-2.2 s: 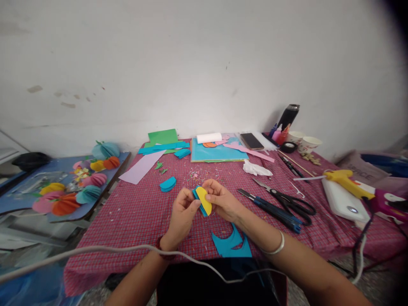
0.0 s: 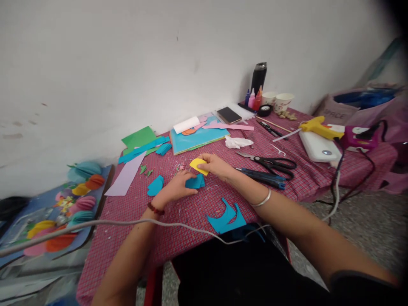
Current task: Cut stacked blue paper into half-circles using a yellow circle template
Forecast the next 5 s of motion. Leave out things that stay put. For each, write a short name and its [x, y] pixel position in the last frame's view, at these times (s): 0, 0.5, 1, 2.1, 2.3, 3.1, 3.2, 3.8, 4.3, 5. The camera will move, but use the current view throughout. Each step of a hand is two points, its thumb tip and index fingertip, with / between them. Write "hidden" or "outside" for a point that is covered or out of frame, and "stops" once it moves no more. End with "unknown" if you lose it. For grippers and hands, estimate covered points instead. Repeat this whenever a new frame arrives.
yellow half-circle template: [199, 166] [200, 164] [201, 162] [198, 167] [198, 166] [197, 166] [197, 166] [197, 165] [197, 165] [190, 157]
stack of blue paper pieces: [196, 181] [197, 181] [191, 168] [191, 164] [190, 164] [196, 163] [196, 163] [196, 161] [196, 162] [191, 152]
left hand: [198, 193]/[200, 179] [195, 184]/[199, 180] [182, 174]/[190, 165] [191, 173]/[193, 162] [194, 169]/[193, 165] [192, 169]/[193, 164] [192, 168]/[194, 166] [191, 170]/[193, 159] [193, 168]/[192, 169] [192, 157]/[193, 160]

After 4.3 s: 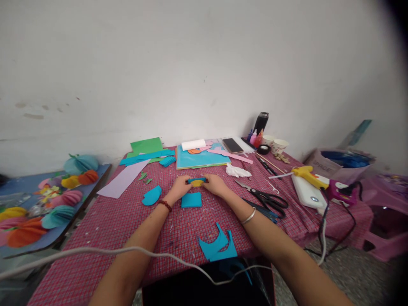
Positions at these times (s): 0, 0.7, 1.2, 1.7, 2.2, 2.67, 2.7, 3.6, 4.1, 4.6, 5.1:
yellow half-circle template: [197, 183] [195, 173] [197, 174] [191, 178] [176, 190] [167, 199] [167, 197] [169, 193] stops
black scissors: [264, 197] [264, 197] [264, 197] [264, 197] [260, 195] [245, 208] [244, 209] [199, 220] stops
stack of blue paper pieces: [197, 179] [198, 169] [199, 169] [192, 175] [176, 185] [163, 189] [163, 188] [166, 184] stops
left hand: [193, 185]/[192, 186] [197, 174]/[196, 178] [199, 179]/[199, 178] [194, 180]/[190, 178] [178, 195]/[173, 195] [169, 200]/[164, 199] [170, 199]/[163, 197] [174, 192]/[169, 194] stops
right hand: [203, 184]/[202, 184] [198, 180]/[202, 182] [200, 180]/[197, 176] [211, 182]/[210, 181] [275, 204]/[263, 192] [262, 230]/[239, 193] unknown

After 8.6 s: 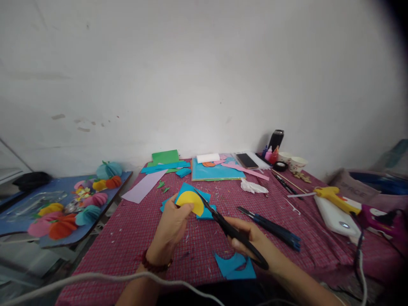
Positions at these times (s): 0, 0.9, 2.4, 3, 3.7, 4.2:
yellow half-circle template: [191, 201] [198, 208] [209, 229] [212, 241] [217, 245] [218, 247]
black scissors: [228, 228] [237, 237] [249, 244] [259, 248] stops
stack of blue paper pieces: [193, 194] [201, 200] [210, 221] [213, 232] [217, 239] [218, 240]
left hand: [195, 204]/[192, 198] [200, 211]/[199, 203] [208, 234]/[212, 224] [212, 246]/[219, 241] [213, 250]/[222, 242] [214, 252]/[223, 244]
right hand: [229, 244]/[216, 222] [241, 253]/[223, 228] [256, 260]/[233, 242] [273, 267]/[240, 241] [268, 268]/[239, 243] [269, 271]/[238, 243]

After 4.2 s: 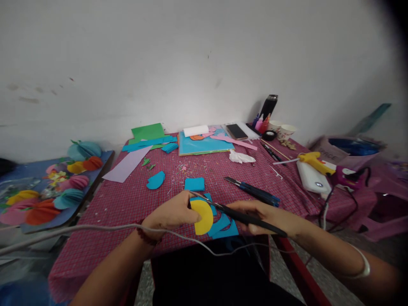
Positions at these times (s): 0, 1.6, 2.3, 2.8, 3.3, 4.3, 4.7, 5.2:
yellow half-circle template: [203, 217] [204, 221] [204, 222] [185, 208] [144, 176] [157, 179] [158, 178] [154, 174]
black scissors: [241, 217] hidden hidden [258, 178] [265, 174] [260, 175] [266, 179] [266, 179]
stack of blue paper pieces: [203, 211] [205, 214] [205, 216] hidden hidden [161, 178] [161, 177] [158, 175]
left hand: [199, 222]/[208, 213] [198, 226]/[206, 222] [197, 227]/[207, 224] [180, 214]/[187, 209] [143, 179]/[145, 176] [161, 185]/[158, 178] [158, 183]/[158, 179] [151, 175]/[152, 179]

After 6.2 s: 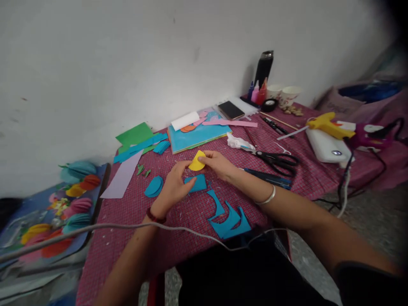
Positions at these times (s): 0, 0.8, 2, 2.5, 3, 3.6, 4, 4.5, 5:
yellow half-circle template: [198, 162] [205, 159] [192, 163] [193, 165] [195, 165] [193, 163] [194, 158] [194, 161] [189, 158]
stack of blue paper rectangles: [196, 184] [196, 183] [187, 165] [193, 162] [195, 162] [193, 159] [197, 154] [197, 159] [192, 154]
left hand: [195, 178]/[195, 165] [185, 184]/[192, 180] [188, 168]/[189, 165] [188, 166]/[190, 166] [189, 167]/[190, 166] [189, 163]/[188, 163] [191, 162]/[187, 166] [194, 166]/[191, 168] [194, 162]/[191, 168]

